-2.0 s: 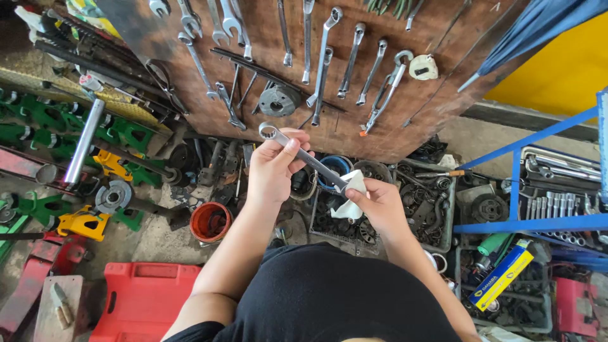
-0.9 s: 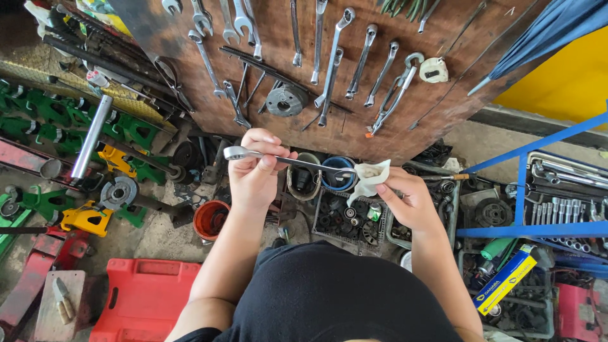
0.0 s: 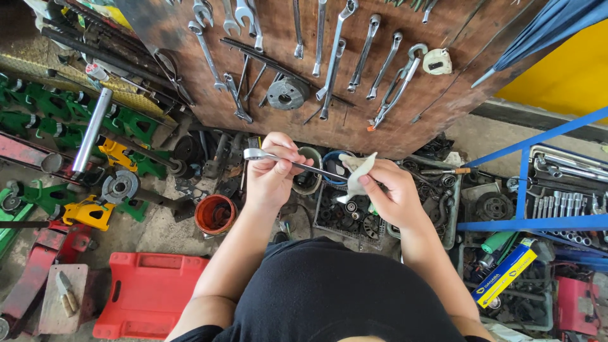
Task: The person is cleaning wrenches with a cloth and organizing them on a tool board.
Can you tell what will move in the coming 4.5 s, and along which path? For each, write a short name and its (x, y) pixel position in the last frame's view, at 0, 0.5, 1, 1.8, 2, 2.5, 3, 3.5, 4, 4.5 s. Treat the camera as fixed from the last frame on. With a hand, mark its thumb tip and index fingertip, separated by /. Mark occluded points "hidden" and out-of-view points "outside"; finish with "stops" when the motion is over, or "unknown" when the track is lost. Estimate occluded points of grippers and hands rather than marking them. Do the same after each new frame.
white cleaning cloth: (357, 175) (336, 190) (345, 187) (358, 185) (378, 175) (346, 187) (347, 170) (347, 165) (346, 165) (342, 159)
silver combination wrench: (309, 168) (308, 165) (309, 164) (316, 162) (331, 170) (334, 181) (334, 177) (331, 175) (332, 175) (326, 173)
left hand: (287, 162)/(293, 159) (285, 152)/(290, 149) (282, 150)/(286, 147) (290, 154)/(294, 148) (280, 173)/(295, 151) (328, 188)/(327, 186) (328, 185)/(330, 183) (327, 183)/(327, 179) (326, 183)/(327, 178) (322, 180)/(325, 181)
right hand: (362, 178)/(358, 175) (352, 182)/(351, 170) (343, 185)/(350, 175) (366, 165)/(363, 164) (380, 163)/(378, 164) (351, 171)/(358, 168) (351, 168)/(356, 166) (354, 166)/(358, 162) (349, 167)/(355, 161) (342, 166)/(351, 159)

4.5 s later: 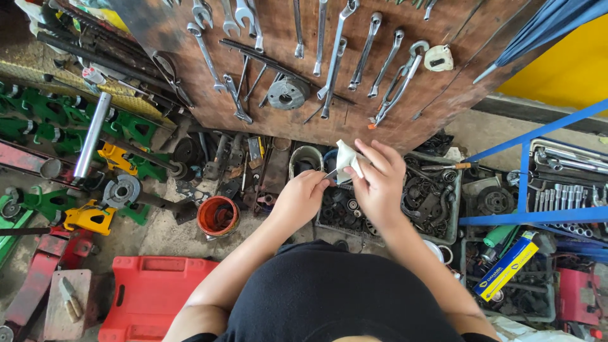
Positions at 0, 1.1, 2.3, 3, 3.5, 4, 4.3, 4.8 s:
white cleaning cloth: (347, 161) (314, 167) (285, 219) (280, 212) (285, 213) (292, 177) (291, 148) (277, 71)
silver combination wrench: (331, 175) (301, 180) (274, 206) (273, 201) (267, 184) (274, 128) (291, 97) (282, 3)
left hand: (327, 182)/(329, 183) (298, 187)/(299, 188) (268, 210)/(270, 209) (272, 205)/(267, 206) (270, 194)/(263, 192) (283, 143)/(282, 136) (282, 109)/(289, 97) (278, 23)/outside
right hand: (347, 168)/(356, 161) (314, 181)/(318, 167) (287, 213)/(288, 204) (287, 199)/(282, 196) (283, 199)/(279, 199) (292, 161)/(286, 159) (300, 126)/(291, 124) (291, 44)/(280, 46)

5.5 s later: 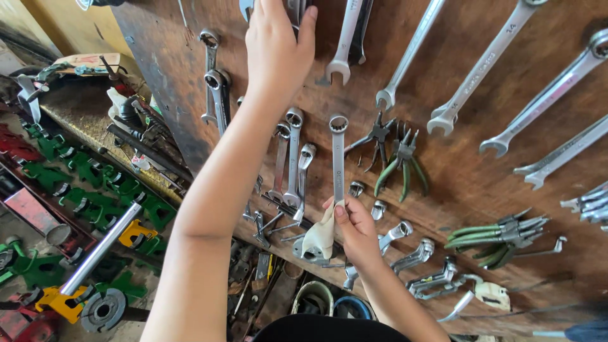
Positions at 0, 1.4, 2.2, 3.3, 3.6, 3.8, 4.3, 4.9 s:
white cleaning cloth: (320, 237) (309, 193) (308, 180) (282, 235) (283, 243) (283, 231) (303, 225) (316, 154)
silver combination wrench: (338, 163) (308, 106) (299, 127) (249, 174) (244, 177) (244, 183) (213, 185) (229, 206)
pair of large combination wrenches: (295, 11) (277, 69) (272, 74) (200, 102) (190, 115) (179, 116) (162, 118) (195, 154)
flex-head ratchet wrench: hidden (296, 25) (296, 25) (296, 25) (296, 25) (296, 25) (296, 25) (306, 40)
left hand: (314, 10)/outside (300, 123)/(293, 111) (298, 136)/(290, 130) (233, 158)/(229, 158) (228, 170)/(222, 168) (227, 169)/(217, 167) (208, 168)/(200, 167) (226, 192)/(220, 189)
right hand: (337, 207)/(328, 206) (317, 161)/(305, 154) (327, 159)/(316, 158) (283, 233)/(282, 214) (294, 234)/(282, 223) (302, 237)/(294, 224) (321, 199)/(309, 195) (293, 30)/outside

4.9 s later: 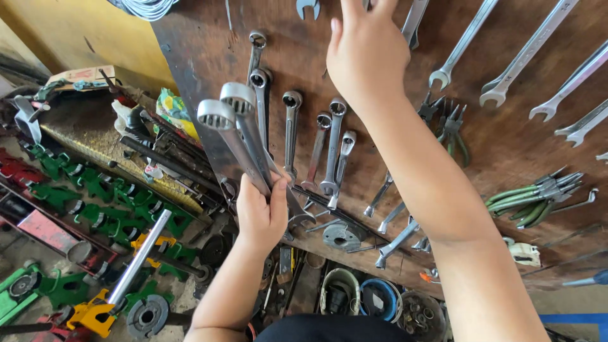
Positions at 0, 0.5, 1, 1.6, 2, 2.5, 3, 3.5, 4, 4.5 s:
white cleaning cloth: (356, 140) (363, 81) (348, 91) (395, 112) (463, 242) (461, 284) (464, 283) (473, 287) (474, 290) (456, 301)
silver combination wrench: (288, 193) (290, 189) (293, 186) (305, 116) (328, 39) (338, 10) outside outside outside hidden
pair of large combination wrenches: (247, 147) (252, 147) (256, 144) (290, 46) outside outside outside outside outside (347, 11)
flex-head ratchet wrench: (353, 30) (350, 38) (347, 42) (408, 59) (467, 167) (468, 225) (479, 234) (491, 242) (491, 247) (459, 260)
left hand: (281, 180)/(275, 178) (285, 179)/(279, 179) (288, 177)/(282, 177) (304, 86)/(295, 74) outside outside (336, 16)/outside (346, 13)/(330, 6) (354, 12)/outside (356, 26)/outside
right hand: (339, 21)/outside outside outside/(348, 6) outside (455, 202)/(444, 183) (462, 241)/(451, 218) (475, 243)/(466, 220) (488, 245)/(478, 225) (488, 250)/(478, 229) (454, 259)/(443, 237)

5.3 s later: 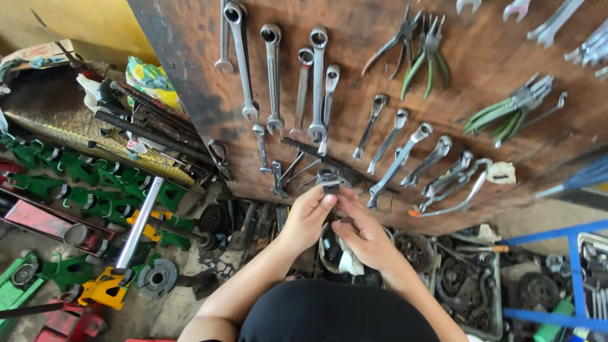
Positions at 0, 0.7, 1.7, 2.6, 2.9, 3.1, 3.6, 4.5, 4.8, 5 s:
white cleaning cloth: (350, 258) (370, 259) (426, 293) outside outside (447, 335) outside outside outside outside
flex-head ratchet wrench: (330, 190) (329, 228) (383, 280) (428, 329) (436, 340) outside outside outside outside outside
left hand: (333, 197)/(346, 192) (331, 241)/(338, 245) (390, 298)/(387, 293) outside/(433, 341) outside outside outside outside outside outside
right hand: (336, 227)/(332, 198) (385, 244)/(389, 230) (438, 298)/(451, 301) outside outside outside (430, 332)/(406, 309) outside outside outside

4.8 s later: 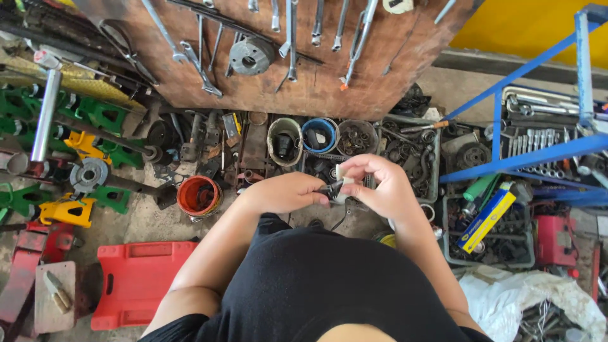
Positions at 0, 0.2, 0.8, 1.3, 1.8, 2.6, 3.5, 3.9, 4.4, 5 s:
white cleaning cloth: (344, 184) (341, 187) (336, 193) (341, 192) (360, 186) (353, 194) (350, 192) (350, 191) (355, 185) (343, 189)
flex-head ratchet wrench: (328, 191) (322, 181) (302, 190) (317, 189) (313, 187) (297, 188) (296, 184) (301, 186) (297, 184) (289, 183)
left hand: (326, 203)/(326, 202) (321, 196)/(315, 195) (325, 202)/(324, 200) (328, 202)/(319, 198) (346, 203)/(335, 198) (336, 201)/(327, 196) (335, 198)/(329, 193) (334, 193)/(331, 189) (340, 196)/(330, 192) (332, 199)/(322, 194)
right hand: (343, 190)/(343, 170) (345, 186)/(349, 167) (328, 184)/(327, 179) (350, 191)/(343, 170) (366, 193)/(370, 177) (355, 200)/(365, 190) (358, 198)/(351, 192) (374, 190)/(354, 186) (360, 178)/(354, 184) (353, 181)/(353, 184)

